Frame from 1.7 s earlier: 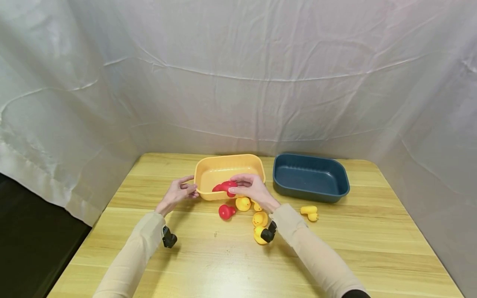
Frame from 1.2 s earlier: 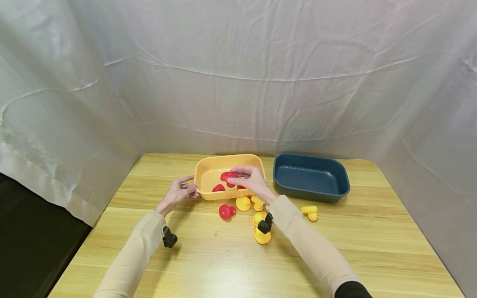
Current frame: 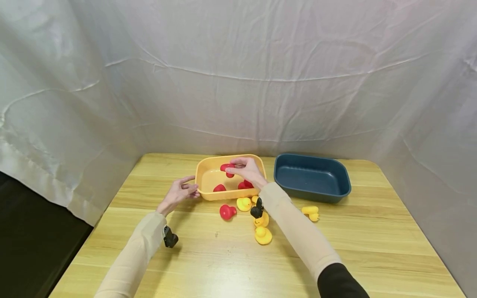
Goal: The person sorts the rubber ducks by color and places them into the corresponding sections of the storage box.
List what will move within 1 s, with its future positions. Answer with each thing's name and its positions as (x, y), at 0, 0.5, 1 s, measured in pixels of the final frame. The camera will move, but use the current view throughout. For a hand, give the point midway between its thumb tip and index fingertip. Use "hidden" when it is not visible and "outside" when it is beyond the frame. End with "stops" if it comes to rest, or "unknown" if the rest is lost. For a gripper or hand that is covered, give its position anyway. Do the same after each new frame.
red rubber duck: (228, 169) (227, 168) (223, 179)

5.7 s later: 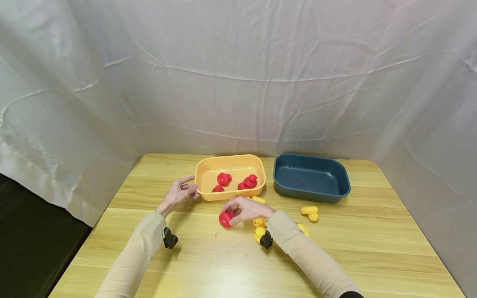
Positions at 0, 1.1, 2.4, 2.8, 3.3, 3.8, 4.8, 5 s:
red rubber duck: (227, 219) (227, 220) (227, 220) (225, 216) (223, 207) (222, 197) (233, 173) (235, 170)
right hand: (226, 218) (227, 219) (227, 222) (225, 218) (223, 208) (222, 198) (234, 173) (236, 170)

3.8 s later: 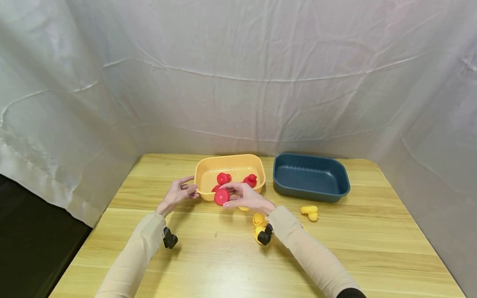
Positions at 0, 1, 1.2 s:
red rubber duck: (222, 197) (233, 172) (235, 170)
right hand: (222, 197) (234, 173) (235, 170)

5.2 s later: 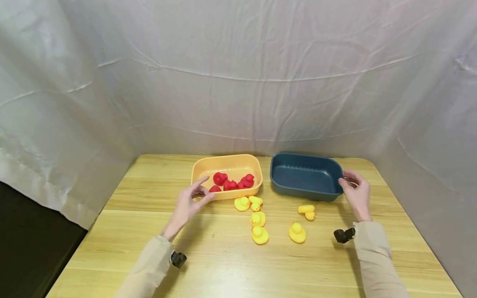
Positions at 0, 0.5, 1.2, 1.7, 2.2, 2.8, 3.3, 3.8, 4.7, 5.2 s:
yellow rubber duck: (259, 234) (259, 234) (259, 234) (259, 234) (260, 234) (260, 234) (259, 229) (258, 220) (258, 199) (259, 185)
left hand: (213, 186) (235, 200) (255, 219) (261, 228) (262, 231) (262, 231) (261, 227) (261, 219) (260, 198) (262, 189)

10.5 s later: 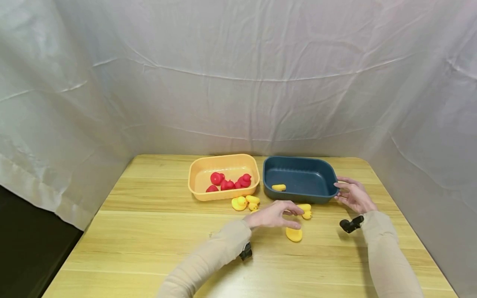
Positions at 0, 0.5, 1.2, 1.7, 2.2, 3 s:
yellow rubber duck: (294, 233) (294, 233) (295, 232) (294, 231) (295, 228) (294, 213)
left hand: (303, 221) (303, 226) (301, 229) (298, 229) (298, 226) (296, 211)

